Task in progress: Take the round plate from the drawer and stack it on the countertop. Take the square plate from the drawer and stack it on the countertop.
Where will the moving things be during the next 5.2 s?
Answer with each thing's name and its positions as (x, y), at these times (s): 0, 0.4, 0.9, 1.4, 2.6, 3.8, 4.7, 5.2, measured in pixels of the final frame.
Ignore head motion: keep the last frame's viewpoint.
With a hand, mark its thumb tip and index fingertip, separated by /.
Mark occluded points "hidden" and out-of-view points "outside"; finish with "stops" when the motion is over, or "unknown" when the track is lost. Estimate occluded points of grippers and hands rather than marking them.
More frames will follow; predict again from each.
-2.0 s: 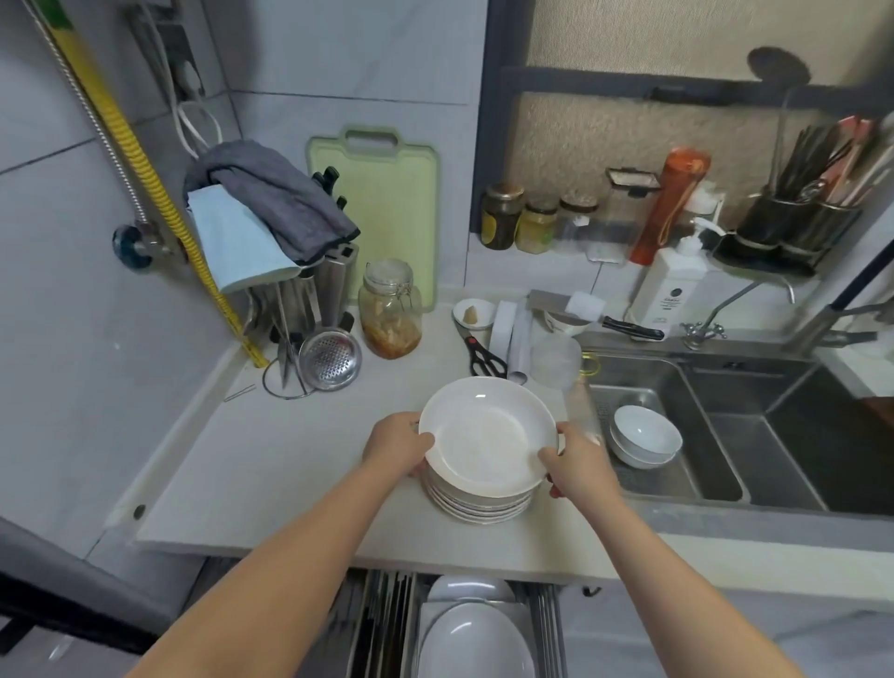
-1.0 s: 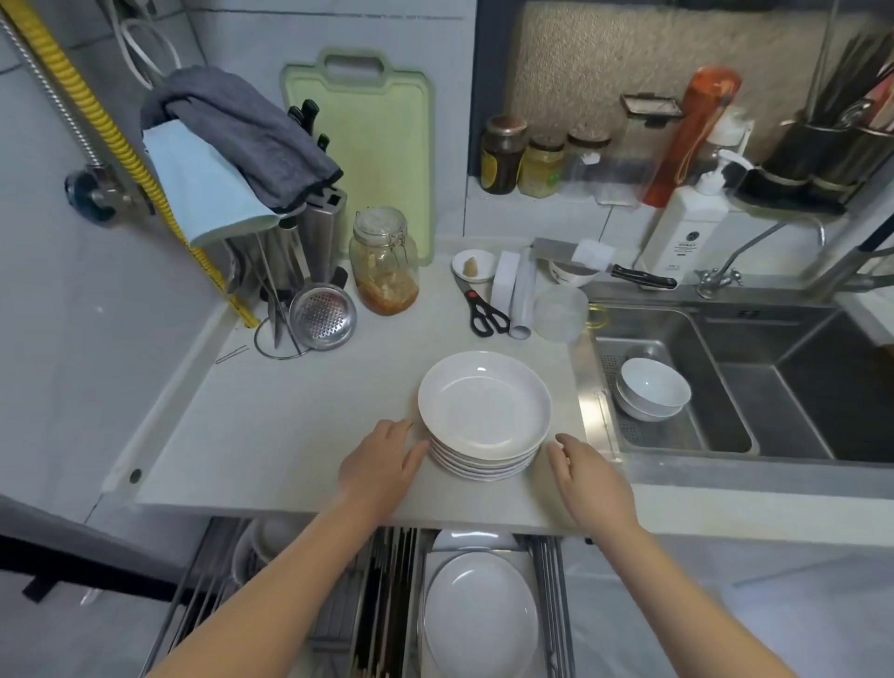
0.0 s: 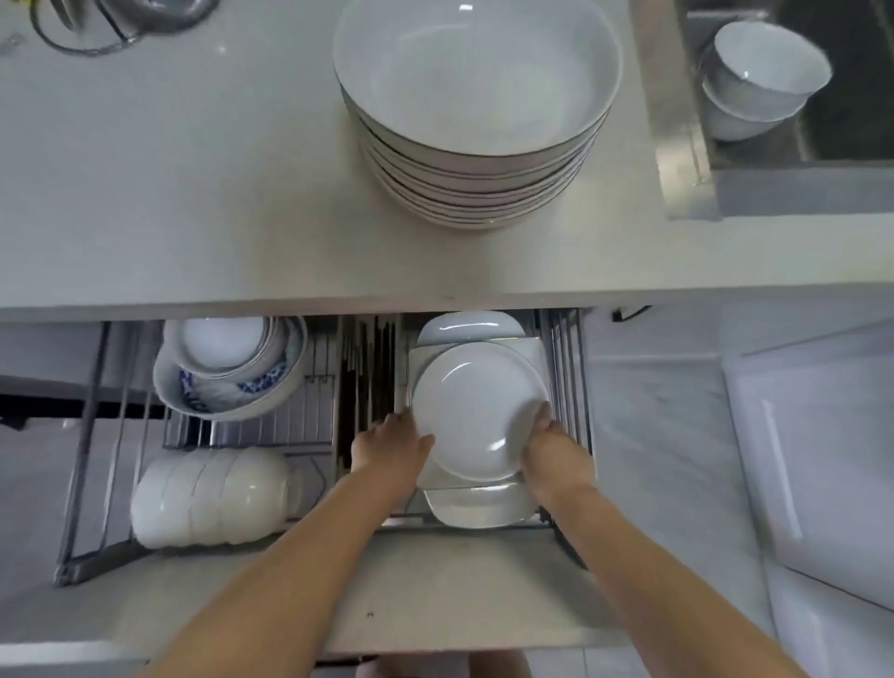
round white plate: (479, 411) (478, 408) (474, 420) (486, 474) outside outside (484, 22) (484, 22)
left hand: (429, 428)/(408, 420) (418, 414)/(400, 397) (401, 421)/(398, 387) (388, 442)/(404, 405) outside (342, 33)/(324, 32) (423, 446)/(403, 411) (419, 421)/(396, 393)
right hand: (537, 451)/(553, 397) (552, 431)/(560, 397) (557, 434)/(554, 409) (580, 465)/(584, 443) outside (623, 39)/(611, 90) (529, 448)/(537, 413) (552, 434)/(562, 388)

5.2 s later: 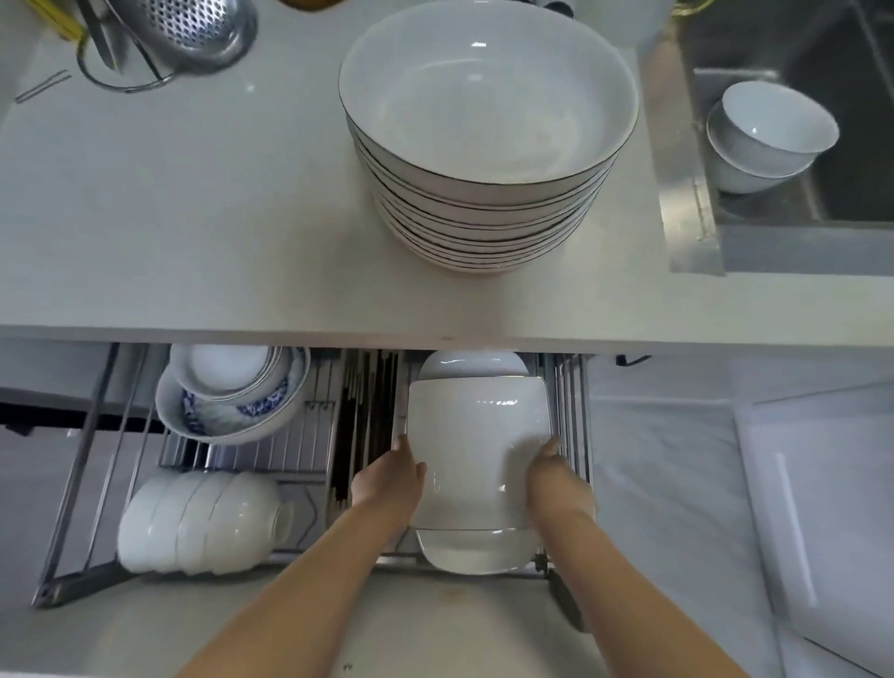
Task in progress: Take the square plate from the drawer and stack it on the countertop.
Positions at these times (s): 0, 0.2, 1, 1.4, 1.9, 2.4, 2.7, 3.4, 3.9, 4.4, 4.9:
square white plate: (479, 453) (476, 444) (455, 469) (351, 543) hidden outside outside (89, 152) (124, 158) stops
square white plate: hidden hidden hidden (416, 401) (416, 401) (416, 401) (416, 401) (416, 401) (416, 401) (416, 401) (479, 452)
left hand: (415, 457)/(394, 426) (410, 454)/(390, 430) (388, 453)/(382, 431) (317, 475)/(314, 460) (7, 407)/(9, 388) outside outside/(2, 167) (34, 184)/(47, 176) (175, 363)/(178, 306) (414, 473)/(424, 438) (412, 474)/(396, 452)
right hand: (550, 480)/(563, 432) (545, 472)/(564, 426) (558, 474)/(559, 440) (526, 484)/(519, 455) (351, 391)/(333, 358) (211, 159)/(229, 133) (235, 159)/(248, 141) (251, 187)/(270, 173) (307, 378)/(323, 348) (504, 484)/(515, 466) (536, 483)/(551, 461)

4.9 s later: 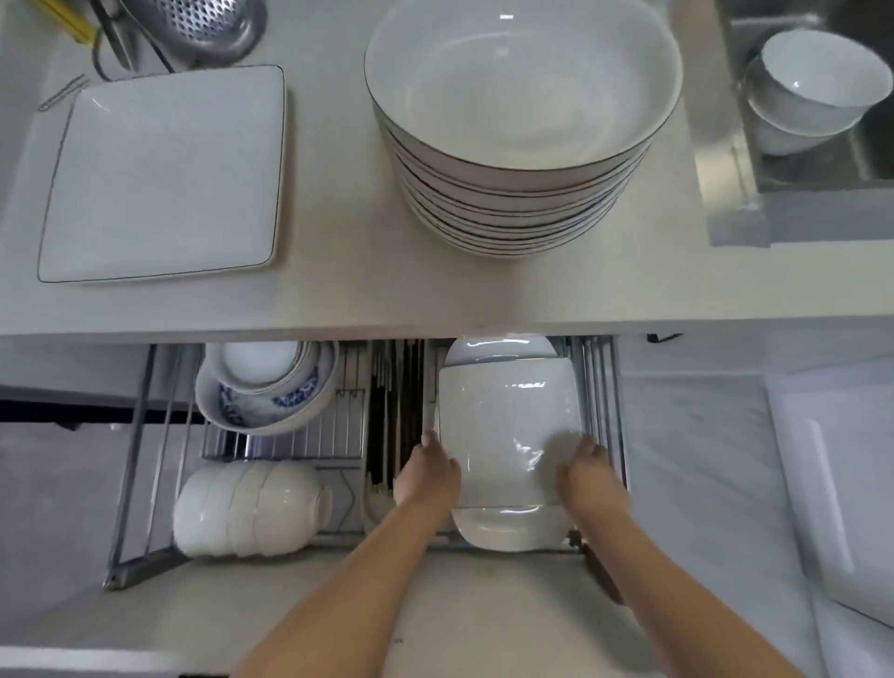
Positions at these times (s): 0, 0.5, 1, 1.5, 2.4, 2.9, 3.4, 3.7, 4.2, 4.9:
square white plate: (510, 433) (510, 434) (493, 451) (440, 490) outside (29, 164) (118, 174) (141, 172) (155, 171) (146, 169)
left hand: (445, 457)/(428, 436) (432, 437)/(428, 428) (407, 459)/(406, 449) (323, 495)/(334, 482) outside outside outside/(11, 184) (5, 190)/(50, 198) (22, 189)/(65, 196) (45, 252)/(21, 218)
right hand: (569, 462)/(582, 440) (580, 449)/(590, 429) (589, 462)/(581, 447) (556, 484)/(538, 466) (228, 267)/(210, 248) (211, 150)/(179, 147) (257, 163)/(247, 174) (277, 154)/(273, 165) (293, 158)/(290, 163) (304, 231)/(309, 204)

